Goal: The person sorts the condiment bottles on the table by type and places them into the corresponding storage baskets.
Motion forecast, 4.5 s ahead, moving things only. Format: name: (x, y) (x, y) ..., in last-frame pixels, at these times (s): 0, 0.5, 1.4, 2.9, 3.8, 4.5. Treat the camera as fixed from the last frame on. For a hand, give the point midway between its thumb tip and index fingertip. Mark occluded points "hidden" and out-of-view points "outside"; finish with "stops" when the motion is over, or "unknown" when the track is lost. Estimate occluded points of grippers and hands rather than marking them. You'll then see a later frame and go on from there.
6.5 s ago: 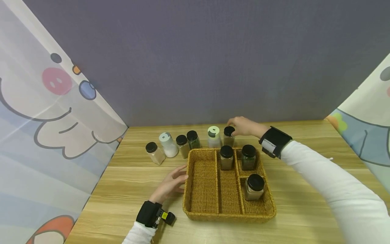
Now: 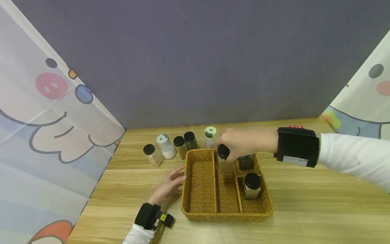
black-lidded jar of brown spice: (225, 158) (226, 164) (226, 169) stops
right hand: (224, 159) (226, 164) (225, 170) stops

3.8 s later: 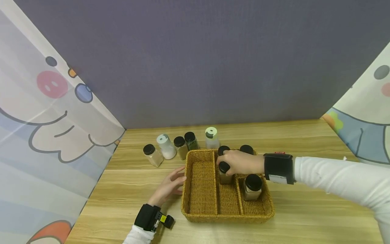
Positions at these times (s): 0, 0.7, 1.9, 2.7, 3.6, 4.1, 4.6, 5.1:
right hand: (222, 174) (222, 172) (225, 145) (252, 133) (268, 158) (264, 169) stops

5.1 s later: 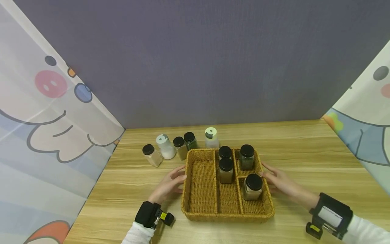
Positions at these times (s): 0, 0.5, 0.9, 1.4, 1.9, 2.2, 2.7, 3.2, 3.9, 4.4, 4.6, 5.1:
black-lidded jar of pale powder: (152, 155) (152, 155) (152, 155) (152, 155) (154, 156) (154, 156) (153, 156) (153, 156) (151, 156) (151, 150) (153, 148) (165, 148)
left hand: (184, 174) (184, 174) (174, 168) (161, 154) (154, 151) (151, 150) (149, 150) (149, 151) (147, 150) (148, 144) (151, 141) (165, 142)

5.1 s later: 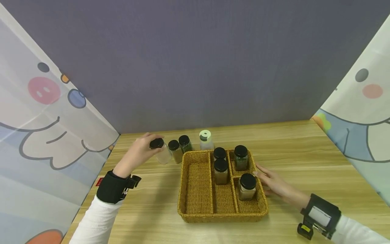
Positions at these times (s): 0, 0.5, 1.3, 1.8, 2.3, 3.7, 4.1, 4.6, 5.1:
black-lidded jar of pale powder: (160, 150) (171, 154) (196, 164) (209, 171) (221, 179) (245, 197) (251, 198) (255, 199) (258, 202)
left hand: (161, 145) (174, 148) (200, 160) (214, 167) (228, 176) (257, 197) (263, 200) (267, 201) (269, 207)

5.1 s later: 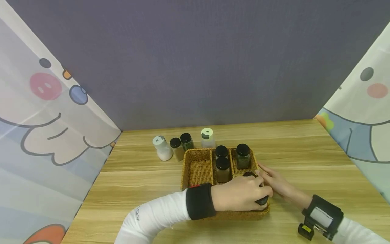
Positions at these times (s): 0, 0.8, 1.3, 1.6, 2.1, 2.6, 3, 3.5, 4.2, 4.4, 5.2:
left hand: (270, 206) (268, 209) (267, 210) (267, 211) (266, 213) (268, 213) (266, 214) (261, 208) (248, 188) (243, 183) (225, 165)

